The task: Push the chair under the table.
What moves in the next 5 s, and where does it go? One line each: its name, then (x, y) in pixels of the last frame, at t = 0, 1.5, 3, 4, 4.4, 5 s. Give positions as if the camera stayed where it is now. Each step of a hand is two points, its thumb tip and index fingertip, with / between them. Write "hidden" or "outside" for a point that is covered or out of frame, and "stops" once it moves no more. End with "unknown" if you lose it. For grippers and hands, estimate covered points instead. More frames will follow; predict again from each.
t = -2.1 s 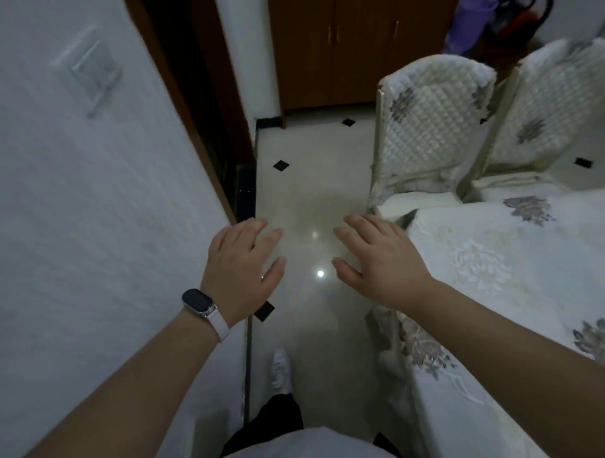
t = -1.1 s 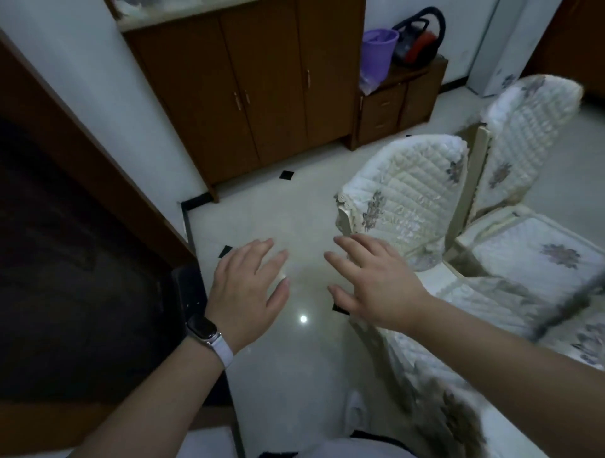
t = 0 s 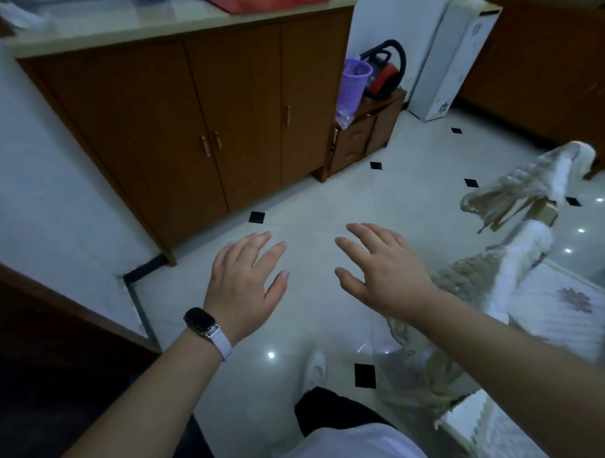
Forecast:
dining chair with white quilted cover: (477, 288) (477, 288) (488, 308) (575, 326) outside outside
left hand: (281, 272)/(277, 248) (517, 169)/(534, 170) (510, 249)/(525, 259) outside outside outside
right hand: (341, 268)/(346, 243) (530, 202)/(550, 210) (501, 273)/(513, 296) (599, 307)/outside outside outside

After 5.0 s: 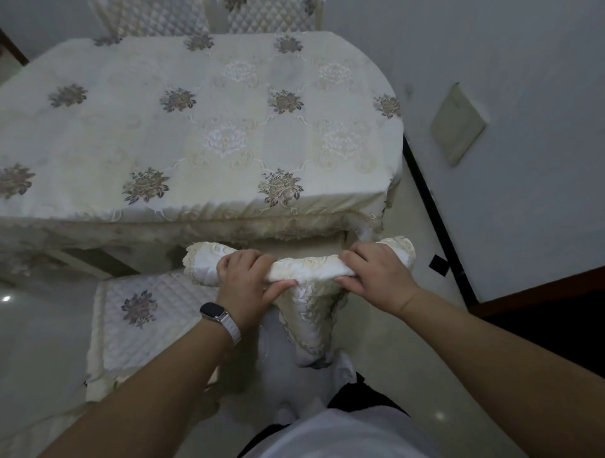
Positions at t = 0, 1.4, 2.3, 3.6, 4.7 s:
dining chair with white quilted cover: (307, 281) (304, 245) stops
dining chair with white quilted cover: (118, 349) (118, 349) (118, 349) (118, 349) outside
left hand: (293, 274)/(273, 264) (288, 224)/(279, 212) outside outside outside
right hand: (338, 273)/(346, 257) (329, 219)/(325, 206) outside outside outside

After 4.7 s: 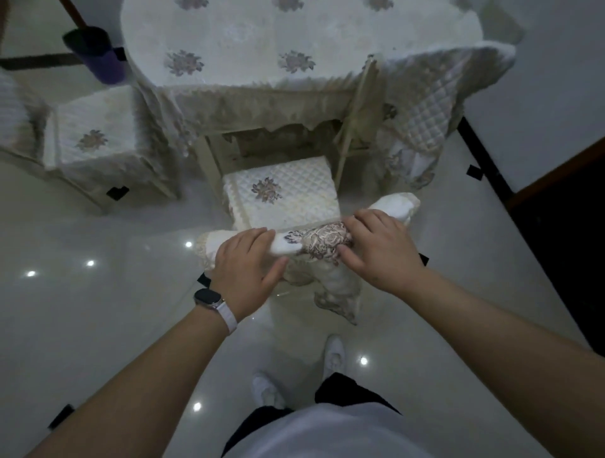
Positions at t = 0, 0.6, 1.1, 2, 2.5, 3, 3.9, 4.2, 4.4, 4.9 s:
dining chair with white quilted cover: (307, 241) (315, 238) (307, 200) (280, 148) (291, 128) (289, 111) (300, 101) (294, 102) stops
left hand: (283, 256)/(271, 236) (307, 248)/(288, 234) (299, 190)/(280, 180) (261, 126)/(253, 121) (276, 98)/(266, 96) (276, 75)/(265, 76) (294, 62)/(286, 61) (338, 54)/(335, 48) (364, 51)/(363, 44) (409, 57)/(410, 49)
right hand: (342, 246)/(348, 221) (351, 233)/(356, 215) (341, 181)/(348, 166) (299, 128)/(314, 122) (311, 100)/(322, 94) (308, 78)/(318, 72) (319, 68)/(322, 65) (361, 64)/(362, 58) (391, 60)/(397, 55) (441, 53)/(447, 46)

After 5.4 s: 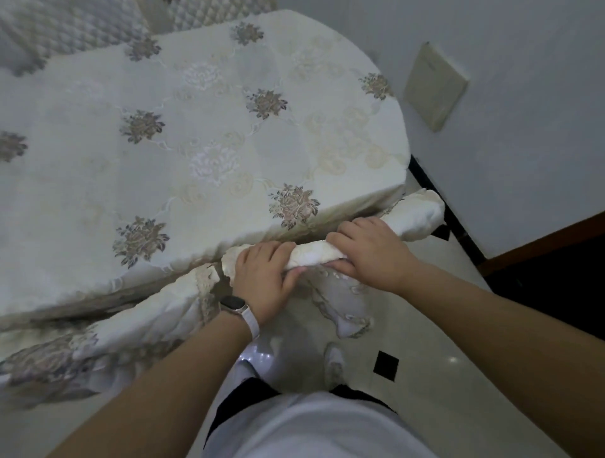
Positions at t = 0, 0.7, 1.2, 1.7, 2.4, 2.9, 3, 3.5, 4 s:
left hand: (301, 266)/(290, 250) (302, 269)/(288, 256) (244, 288)/(237, 264) outside outside outside outside outside unknown
right hand: (324, 260)/(335, 242) (330, 267)/(338, 248) (255, 282)/(254, 260) outside outside outside outside outside outside

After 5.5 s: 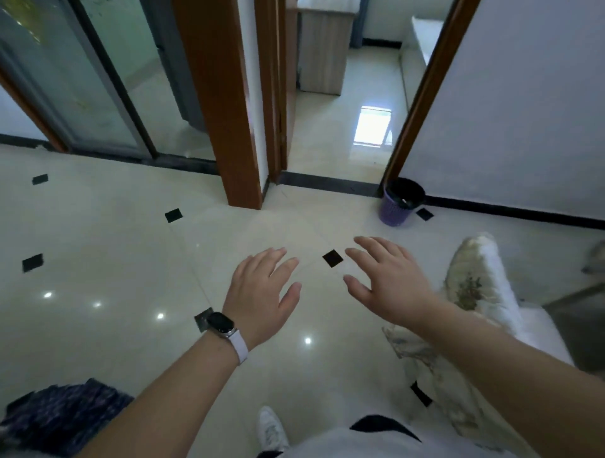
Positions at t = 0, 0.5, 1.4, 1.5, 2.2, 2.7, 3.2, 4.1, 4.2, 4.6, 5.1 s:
dining chair with white quilted cover: (487, 316) (487, 316) (487, 316) (487, 316) (466, 362) (489, 358) (537, 359) outside outside outside outside
left hand: (293, 283)/(291, 263) (362, 239)/(365, 225) (497, 273)/(507, 272) (500, 281)/(510, 282) (491, 290)/(496, 288) (528, 290)/(533, 287) outside/(604, 285) outside outside outside outside
right hand: (349, 279)/(353, 256) (421, 266)/(432, 254) (512, 325)/(534, 329) (512, 333)/(535, 341) (507, 337)/(531, 357) (556, 344)/(579, 362) outside outside outside outside outside

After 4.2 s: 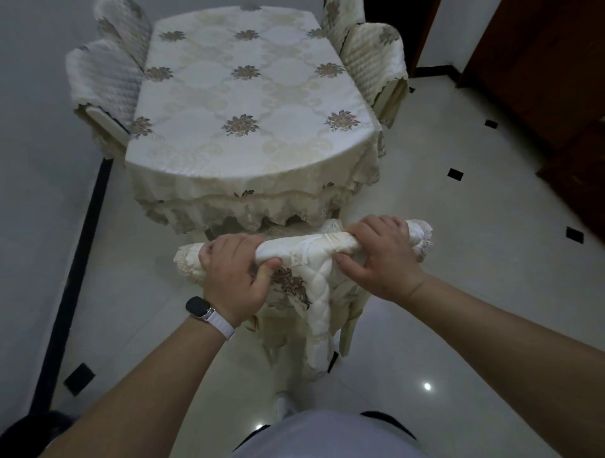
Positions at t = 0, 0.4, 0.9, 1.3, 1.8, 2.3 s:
dining chair with white quilted cover: (304, 269) (302, 265) (332, 260) (337, 268) (298, 249) (281, 252)
left hand: (276, 254)/(264, 248) (274, 251)/(261, 246) (325, 257)/(304, 253) (322, 275)/(305, 266) (270, 246)/(260, 239) (256, 250)/(250, 238)
right hand: (338, 252)/(350, 238) (336, 246)/(347, 232) (374, 243)/(378, 227) (375, 261)/(375, 242) (326, 240)/(330, 229) (309, 248)/(315, 235)

